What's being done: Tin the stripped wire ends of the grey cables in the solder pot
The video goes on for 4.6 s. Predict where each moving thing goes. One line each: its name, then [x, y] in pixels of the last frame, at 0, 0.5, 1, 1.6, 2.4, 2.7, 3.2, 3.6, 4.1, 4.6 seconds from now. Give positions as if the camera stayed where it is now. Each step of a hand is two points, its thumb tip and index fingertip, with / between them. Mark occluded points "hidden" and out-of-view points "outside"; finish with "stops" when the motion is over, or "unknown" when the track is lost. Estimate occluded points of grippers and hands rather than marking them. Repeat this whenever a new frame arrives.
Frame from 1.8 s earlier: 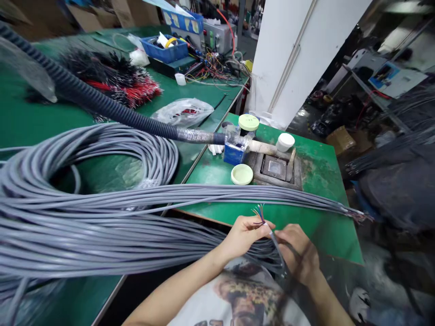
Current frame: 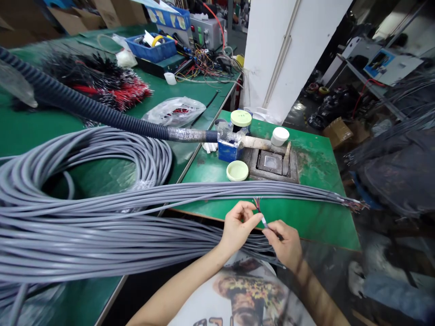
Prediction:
grey cable with stripped coloured wire ends: [266, 226] [261, 228] [265, 227] [265, 227] [267, 212] [266, 209] [268, 206] [267, 205] [304, 211] [297, 202]
left hand: [261, 214]/[256, 211] [261, 218]/[263, 218] [256, 211]/[258, 209] [256, 207]/[256, 208] [263, 212]/[263, 213] [263, 209]/[261, 212] [263, 208]/[261, 210] [264, 205]/[261, 208] [258, 210]/[259, 214] [257, 209]/[258, 214]
right hand: [266, 230]/[266, 236] [260, 231]/[264, 240] [266, 231]/[267, 239] [265, 230]/[265, 235] [267, 213]/[262, 211] [266, 210]/[262, 210] [266, 206]/[266, 213] [266, 206]/[265, 209] [280, 167]/[284, 172] [274, 163]/[278, 163]

